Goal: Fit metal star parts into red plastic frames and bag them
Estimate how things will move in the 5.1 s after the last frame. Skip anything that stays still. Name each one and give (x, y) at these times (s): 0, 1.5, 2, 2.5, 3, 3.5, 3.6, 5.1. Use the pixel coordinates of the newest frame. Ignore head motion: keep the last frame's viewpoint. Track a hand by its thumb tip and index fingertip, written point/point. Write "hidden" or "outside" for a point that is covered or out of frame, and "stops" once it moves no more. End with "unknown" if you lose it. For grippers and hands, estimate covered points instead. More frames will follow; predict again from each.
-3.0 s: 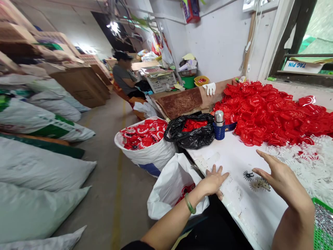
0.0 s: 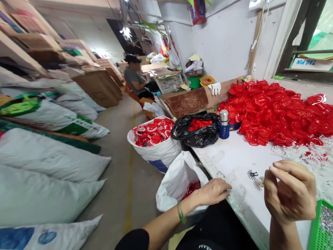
left hand: (229, 194)/(233, 190) (230, 166)/(226, 164) unknown
right hand: (265, 171)/(272, 167) (235, 174)/(234, 160) (229, 202)/(224, 186) (241, 191)/(237, 176) (256, 170)/(262, 148) (250, 169)/(252, 153) (249, 170)/(252, 154) unknown

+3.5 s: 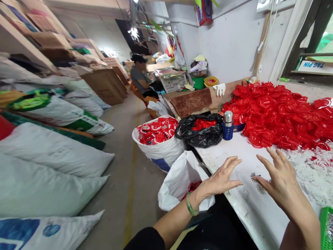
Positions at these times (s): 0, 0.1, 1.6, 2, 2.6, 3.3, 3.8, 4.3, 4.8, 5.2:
left hand: (243, 186)/(243, 160) (244, 188)/(245, 164) (255, 79)/(242, 77) (226, 91)/(233, 96) (215, 103)/(231, 107) (213, 115)/(230, 117) (228, 105)/(240, 111) (239, 91)/(246, 96) (231, 107)/(241, 113) (228, 124)/(237, 128)

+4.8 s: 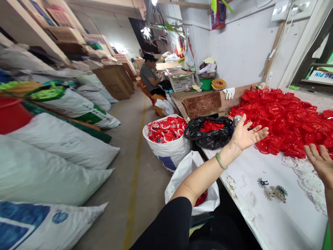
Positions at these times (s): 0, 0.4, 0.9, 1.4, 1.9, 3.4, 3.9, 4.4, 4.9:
red plastic frame: hidden hidden hidden hidden hidden (241, 161) (244, 164) (244, 165) (252, 174)
left hand: (245, 115)/(253, 120) (240, 130)/(249, 134) (231, 141)/(237, 145) (234, 153)/(236, 154) (270, 142)/(269, 141) (244, 165)/(238, 154) (245, 170)/(245, 158) (247, 168)/(242, 157) (249, 163)/(249, 159)
right hand: outside (323, 155)/(319, 155) (297, 168)/(297, 167) (309, 179)/(311, 182) (292, 196)/(288, 199) (292, 164)/(292, 162) (275, 186)/(279, 187) (265, 221)/(265, 210) (274, 215)/(272, 219)

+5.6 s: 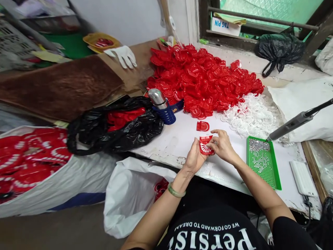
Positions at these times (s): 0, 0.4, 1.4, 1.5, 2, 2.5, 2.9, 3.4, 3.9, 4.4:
red plastic frame: (207, 144) (209, 146) (206, 154) (207, 155) (214, 163) (218, 165) (224, 168) (225, 169) (233, 177) (235, 177)
white plastic fan insert: (205, 148) (208, 151) (205, 155) (207, 155) (213, 165) (219, 168) (224, 171) (225, 171) (232, 180) (234, 179)
brass-colored metal star: hidden hidden (217, 145) (217, 145) (214, 160) (218, 166) (223, 167) (223, 168) (231, 178) (233, 177)
gray electric screwdriver: (290, 126) (290, 126) (290, 126) (290, 126) (290, 126) (290, 126) (290, 126) (290, 126) (291, 142) (291, 158)
left hand: (199, 136)/(209, 136) (211, 146)/(212, 142) (203, 149)/(209, 150) (205, 150)/(210, 150) (216, 155)/(220, 157) (223, 165)/(223, 162) (229, 167)/(228, 164) (230, 169)/(228, 164) (235, 179)/(235, 176) (237, 178)/(236, 175)
right hand: (207, 144)/(210, 146) (210, 147)/(213, 145) (227, 143)/(226, 143) (226, 145)/(226, 142) (219, 160)/(216, 164) (220, 162)/(218, 163) (224, 163)/(221, 160) (226, 164)/(223, 160) unknown

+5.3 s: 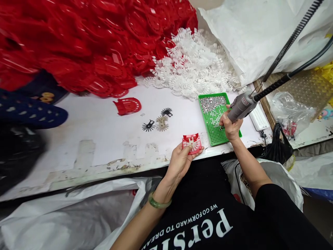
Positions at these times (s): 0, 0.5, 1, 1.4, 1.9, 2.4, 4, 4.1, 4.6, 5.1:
red plastic frame: (192, 144) (194, 143) (192, 145) (192, 144) (191, 142) (188, 141) (193, 152) (188, 151) (72, 249) hidden
red plastic frame: (127, 106) (127, 106) (127, 106) (127, 106) (127, 106) (127, 106) (127, 106) (127, 106) (127, 106) (130, 99)
white plastic fan insert: (193, 146) (194, 145) (193, 147) (193, 147) (192, 145) (189, 144) hidden (189, 153) (75, 249) hidden
gray electric screwdriver: (240, 109) hidden hidden hidden hidden hidden (167, 141) hidden (232, 75) hidden
left hand: (195, 144)/(195, 141) (197, 142)/(197, 139) (196, 143)/(196, 140) (197, 140)/(196, 139) (193, 141)/(193, 138) (191, 139)/(190, 139) (199, 144)/(200, 146) (195, 145)/(198, 146) (78, 203)/(67, 207) (124, 99)/(120, 96)
right hand: (223, 115)/(222, 109) (221, 117)/(219, 103) (199, 130)/(200, 114) (199, 133)/(201, 110) (196, 133)/(200, 109) (193, 131)/(196, 111) (181, 153)/(180, 138) (184, 149)/(176, 133) (220, 93)/(223, 85) (191, 102)/(187, 96)

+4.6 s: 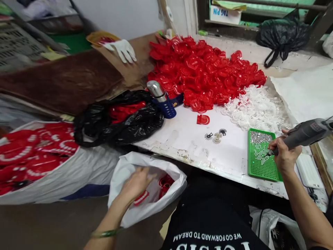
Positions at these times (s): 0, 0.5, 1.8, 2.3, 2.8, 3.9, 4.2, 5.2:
red plastic frame: (203, 119) (206, 119) (213, 142) (214, 140) (211, 145) (214, 153) (217, 153) (232, 164)
white plastic fan insert: (141, 199) hidden (212, 145) (213, 144) (211, 149) (214, 157) (216, 157) (230, 166)
dark metal star: (222, 132) (222, 132) (222, 132) (222, 132) (222, 132) (214, 155) (216, 156) (229, 165)
gray electric screwdriver: (303, 135) (280, 104) (280, 104) (280, 104) (280, 104) (280, 104) (280, 104) (296, 133)
left hand: (157, 169)/(152, 168) (204, 119)/(201, 116) (204, 133)/(216, 134) (211, 131)/(219, 133) (212, 145)/(211, 145) (217, 154)/(218, 152) (222, 153)/(221, 152) (234, 164)/(232, 164)
right hand: (278, 137)/(280, 133) (247, 134)/(245, 130) (214, 143)/(216, 145) (215, 142)/(218, 142) (212, 145)/(215, 148) (218, 152)/(214, 155) (218, 154)/(215, 154) (266, 143)/(273, 129)

